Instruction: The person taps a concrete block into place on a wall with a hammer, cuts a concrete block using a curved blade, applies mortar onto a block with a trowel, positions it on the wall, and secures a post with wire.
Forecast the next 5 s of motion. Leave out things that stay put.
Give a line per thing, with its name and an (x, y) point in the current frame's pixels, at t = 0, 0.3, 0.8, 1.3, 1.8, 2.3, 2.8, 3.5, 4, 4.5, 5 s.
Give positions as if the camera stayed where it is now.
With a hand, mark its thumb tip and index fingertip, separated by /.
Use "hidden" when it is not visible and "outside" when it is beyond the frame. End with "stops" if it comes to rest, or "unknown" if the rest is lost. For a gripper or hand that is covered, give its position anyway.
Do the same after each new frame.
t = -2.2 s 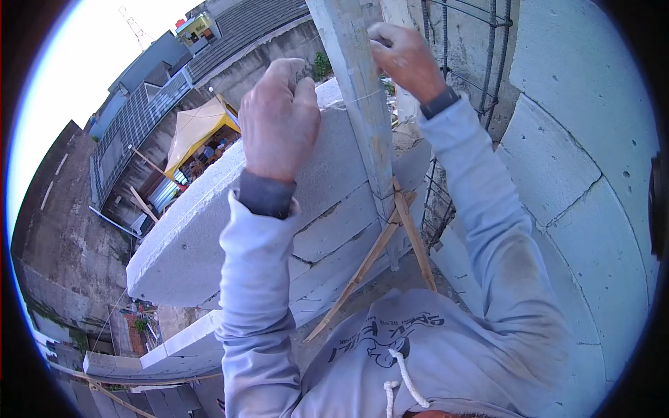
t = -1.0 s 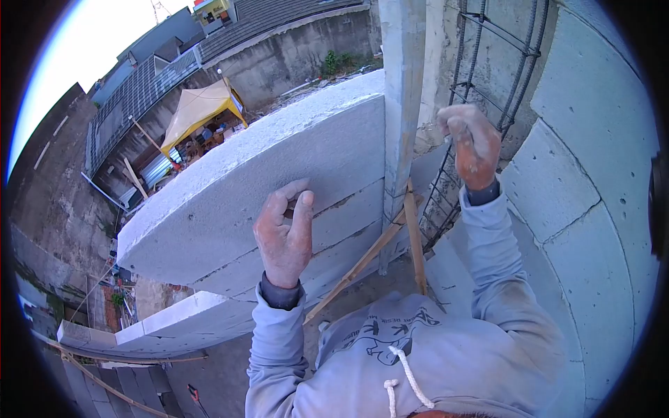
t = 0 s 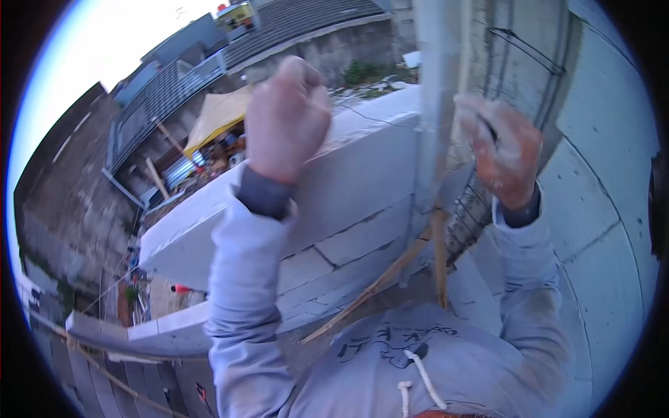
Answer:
thin tie wire: (371, 118) (379, 108) (388, 130) hidden hidden hidden hidden hidden hidden hidden hidden
left hand: (317, 85)/(314, 86) (369, 48)/(365, 47) (406, 43)/(407, 38) (393, 117)/(385, 93) (423, 141)/(399, 88) (326, 289)/(324, 257) (201, 307)/(206, 302) (199, 286)/(202, 273) (208, 287)/(216, 292) (245, 384)/(250, 380) (262, 374)/(264, 373)
right hand: (464, 116)/(466, 100) (454, 70)/(451, 82) (428, 73)/(426, 73) (492, 143)/(482, 127) (457, 123)/(455, 114) (458, 113)/(456, 110) (482, 86)/(499, 82) (483, 86)/(504, 83) (432, 316)/(457, 312) outside outside

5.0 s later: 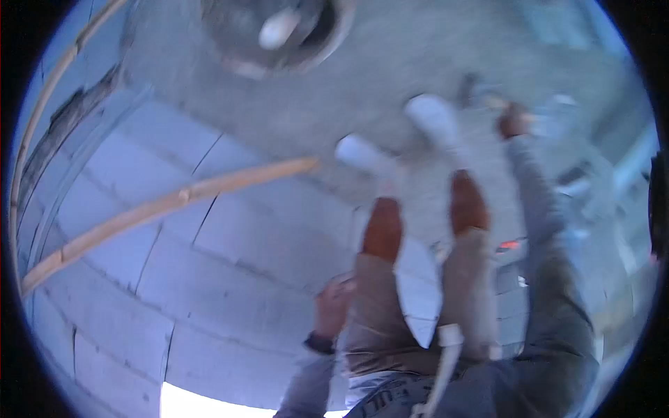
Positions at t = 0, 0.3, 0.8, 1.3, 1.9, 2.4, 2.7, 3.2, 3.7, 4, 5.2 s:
hammer with wooden handle: (489, 99) (477, 101) (445, 121) hidden hidden hidden hidden hidden hidden hidden hidden
left hand: (353, 289)/(355, 279) (345, 285)/(341, 275) outside outside outside outside stops
right hand: (506, 112)/(508, 103) (494, 107)/(496, 98) (563, 171)/(560, 142) unknown

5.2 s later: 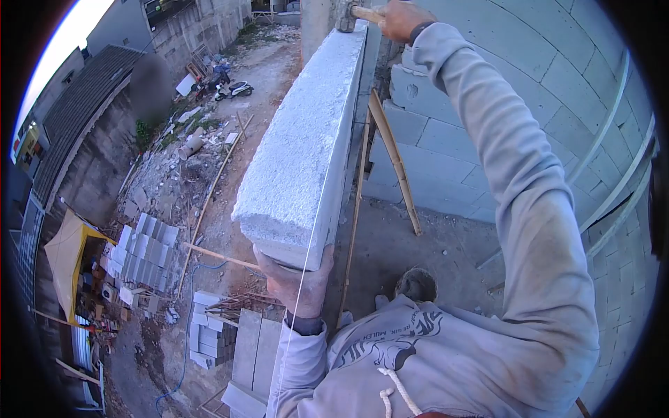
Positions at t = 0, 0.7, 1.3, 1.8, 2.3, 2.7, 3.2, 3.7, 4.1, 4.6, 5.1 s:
hammer with wooden handle: (360, 14) (375, 7) (400, 46) (403, 97) (416, 98) outside (372, 13) (432, 72) (435, 296) (438, 362) (425, 351)
left hand: (330, 251)/(256, 241) (333, 251)/(257, 242) (243, 254)/(245, 234) (249, 191)/(261, 183) (296, 107)/(305, 105) (310, 92)/(318, 91) (292, 124)/(303, 122) (261, 184)/(274, 179) (252, 207)/(266, 200) (249, 221)/(263, 214) (328, 350)/(326, 335)
right hand: (376, 20)/(360, 10) (373, 9)/(376, 6) (408, 74)/(410, 60) (407, 114)/(404, 107) (419, 117)/(420, 108) (421, 8)/outside (404, 26)/(395, 14) (457, 108)/(460, 91) (444, 301)/(449, 303) (441, 365)/(444, 368) (435, 367)/(435, 366)

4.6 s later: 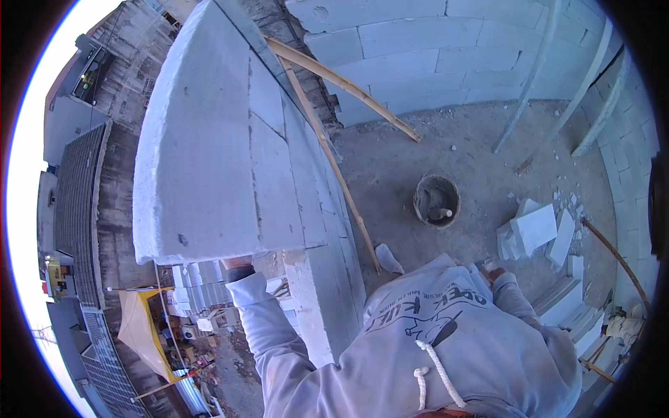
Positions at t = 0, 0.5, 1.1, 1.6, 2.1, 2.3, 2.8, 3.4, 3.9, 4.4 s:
hammer with wooden handle: (485, 268) (470, 258) (469, 310) (450, 319) stops
square white concrete block: hidden hidden (495, 377) (495, 377) (495, 377) (495, 377) (495, 378) (497, 364) (559, 265) (532, 239)
left hand: (213, 226)/(225, 211) (313, 314)/(314, 298) (415, 286)/(411, 278) (442, 284)/(435, 280) (477, 284)/(472, 278) (458, 297)/(458, 294) (524, 356)/(519, 354) (507, 349)/(501, 346) (501, 264)/(495, 264) (471, 283)/(467, 283)
right hand: (484, 273)/(490, 274) (482, 275)/(482, 274) (481, 317)/(480, 318) (449, 345)/(446, 345) (447, 363)/(442, 365) (477, 374)/(471, 381) (487, 371)/(482, 384) (489, 364)/(483, 372) (545, 274)/(542, 278) (492, 254)/(495, 252)

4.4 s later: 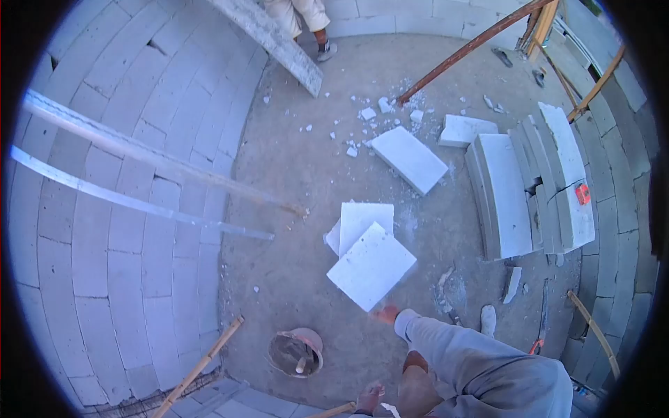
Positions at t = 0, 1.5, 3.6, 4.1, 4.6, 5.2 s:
left hand: (379, 386)/(378, 386) (502, 357)/(495, 355) (248, 397)/(248, 391) (270, 410)/(274, 407) (286, 410)/(290, 409) (318, 364)/(322, 364)
right hand: (371, 322)/(373, 310) (540, 348)/(540, 344) (271, 290)/(276, 292) (310, 294)/(314, 291) (454, 391)/(455, 388) (460, 380)/(463, 378)

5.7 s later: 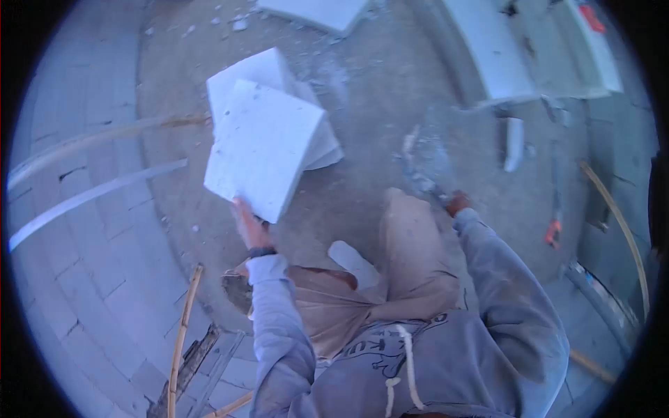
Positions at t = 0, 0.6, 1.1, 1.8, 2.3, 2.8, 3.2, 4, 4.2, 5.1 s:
square white concrete block: (263, 149) (261, 153) (259, 153) (252, 158) (249, 160) (254, 157) stops
long curved blade: (418, 176) (416, 167) (396, 76) (200, 141) (151, 129) (188, 135) (219, 140) (230, 149) (191, 152) (250, 158)
left hand: (236, 203)/(242, 195) (236, 195)/(243, 179) (239, 188)/(242, 177) (236, 189)/(239, 192) (237, 188)/(240, 193) (238, 185)/(239, 189) (236, 188)/(239, 192) (235, 189)/(238, 190) stops
right hand: (450, 201)/(456, 194) (433, 200)/(434, 194) (419, 145)/(424, 141) (256, 174)/(257, 158) (205, 199)/(209, 177) (246, 175)/(251, 157) (281, 175)/(284, 158) (297, 186)/(294, 171) (264, 229)/(261, 217) (323, 202)/(326, 187)

